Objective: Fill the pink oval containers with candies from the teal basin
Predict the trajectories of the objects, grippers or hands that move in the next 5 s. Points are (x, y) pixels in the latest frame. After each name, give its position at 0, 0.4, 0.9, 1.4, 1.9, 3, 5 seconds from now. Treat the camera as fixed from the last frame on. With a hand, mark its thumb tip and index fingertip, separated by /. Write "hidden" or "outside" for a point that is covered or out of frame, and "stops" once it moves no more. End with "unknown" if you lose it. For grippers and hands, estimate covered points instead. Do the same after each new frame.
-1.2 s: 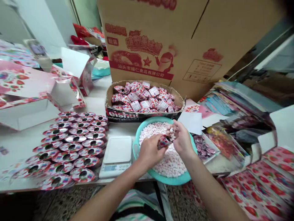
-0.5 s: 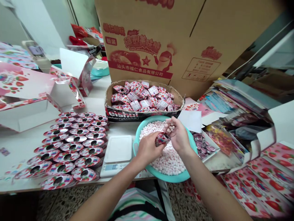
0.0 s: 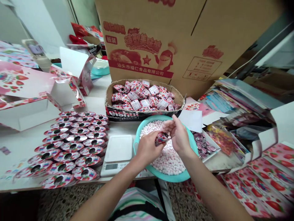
pink oval container: (161, 139) (162, 140) (152, 135) (143, 134) (153, 137) (159, 141) (118, 143)
handful of pale pink candies: hidden hidden hidden hidden (180, 134) (169, 128) hidden
left hand: (164, 143)/(164, 133) (164, 146)/(164, 136) (155, 141)/(153, 132) (147, 139)/(143, 130) (156, 142)/(154, 132) (160, 147)/(161, 135) (97, 148)/(93, 142)
right hand: (173, 116)/(167, 123) (174, 114)/(170, 119) (181, 133)/(178, 136) (156, 157)/(157, 150) (178, 124)/(177, 130) (170, 114)/(171, 126) (172, 144)/(174, 154)

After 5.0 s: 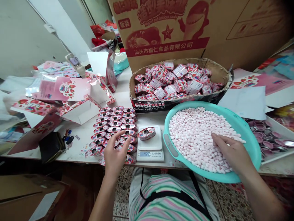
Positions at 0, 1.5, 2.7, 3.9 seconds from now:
pink oval container: (147, 133) (183, 114) (185, 111) (150, 135)
left hand: (129, 138)/(125, 132) (171, 115)/(182, 108) (190, 117)/(186, 108) (150, 139)/(150, 131)

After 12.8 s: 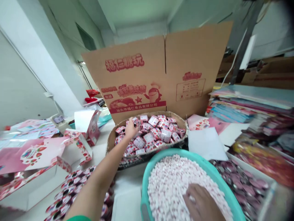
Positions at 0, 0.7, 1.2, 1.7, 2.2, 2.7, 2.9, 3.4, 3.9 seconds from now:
pink oval container: (136, 123) (144, 205) (148, 198) (150, 195) (176, 202) (180, 200) (180, 201) (177, 200) (176, 198)
handful of pale pink candies: hidden hidden hidden (185, 195) (192, 179) (187, 183) (184, 181) (181, 184) (180, 184)
left hand: (139, 128)/(135, 120) (148, 220)/(141, 193) (148, 211)/(138, 188) (146, 192)/(144, 181) (181, 214)/(174, 193) (189, 209)/(183, 196) (190, 211)/(182, 196) (187, 209)/(179, 192) (187, 207)/(180, 192)
right hand: (186, 198)/(186, 203) (191, 210)/(199, 199) (173, 208)/(178, 195) (176, 173)/(179, 180) (186, 163)/(186, 166) (180, 161)/(184, 170) (178, 160)/(182, 169) (174, 163)/(179, 174) (173, 163)/(179, 174)

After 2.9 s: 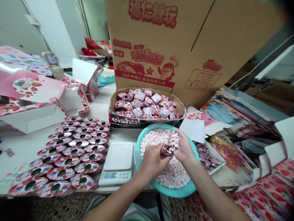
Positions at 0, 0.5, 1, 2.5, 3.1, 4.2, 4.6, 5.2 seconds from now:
pink oval container: (166, 152) (164, 151) (164, 150) (164, 150) (164, 150) (160, 152) (112, 160) (119, 151)
handful of pale pink candies: (174, 141) (172, 142) (172, 142) (171, 142) (168, 141) hidden hidden hidden
left hand: (171, 157)/(169, 150) (170, 156)/(167, 147) (170, 155)/(168, 148) (171, 155)/(168, 147) (172, 155)/(168, 149) (165, 158)/(160, 146) (116, 163)/(110, 154) (123, 154)/(118, 148)
right hand: (174, 128)/(176, 134) (171, 129)/(173, 136) (171, 128)/(173, 136) (172, 127)/(171, 137) (169, 130)/(168, 136) (187, 141)/(188, 150) (175, 149)/(174, 156) (174, 151)/(174, 157)

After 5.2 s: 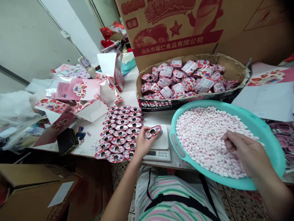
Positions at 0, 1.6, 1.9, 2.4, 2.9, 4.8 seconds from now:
left hand: (157, 135)/(152, 130) (143, 133)/(142, 128) (152, 149)/(152, 142) (166, 175)/(168, 175) (160, 170)/(161, 177) (160, 166)/(159, 174)
right hand: (225, 132)/(224, 140) (223, 138)/(220, 138) (205, 151)/(202, 146) (202, 148)/(202, 150) (203, 150)/(203, 150) (152, 134)/(153, 134)

